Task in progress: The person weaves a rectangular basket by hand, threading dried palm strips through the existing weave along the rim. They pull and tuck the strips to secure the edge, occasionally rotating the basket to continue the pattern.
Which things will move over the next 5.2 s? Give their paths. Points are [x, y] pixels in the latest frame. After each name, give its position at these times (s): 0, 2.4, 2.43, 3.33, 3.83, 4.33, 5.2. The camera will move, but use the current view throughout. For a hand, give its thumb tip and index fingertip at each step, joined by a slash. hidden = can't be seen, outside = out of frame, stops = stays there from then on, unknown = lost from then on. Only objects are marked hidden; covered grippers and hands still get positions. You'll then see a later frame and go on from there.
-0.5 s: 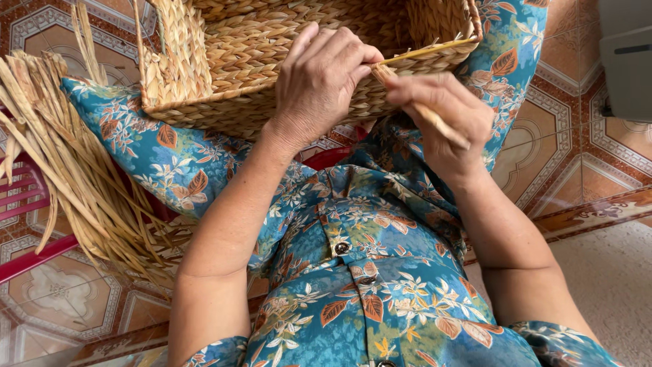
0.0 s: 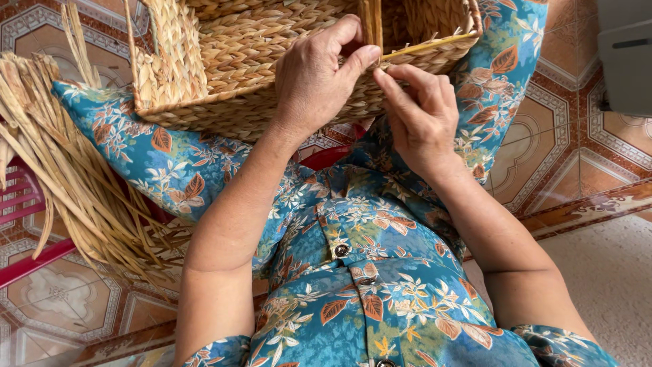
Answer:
rectangular woven basket: [293, 59] [287, 56] [287, 57] [287, 57] [287, 55] [288, 54] [284, 50]
dried palm weaving strip: [372, 25] [376, 25] [375, 28] [371, 28] [383, 30] [404, 66] [383, 9]
left hand: [377, 49]/[361, 46] [379, 72]/[359, 56] [380, 70]/[359, 55] [380, 64]/[355, 50] [369, 50]/[356, 58] [375, 48]/[358, 55] [382, 39]/[370, 49]
right hand: [390, 98]/[382, 72] outside/[390, 6] outside/[390, 6] unknown

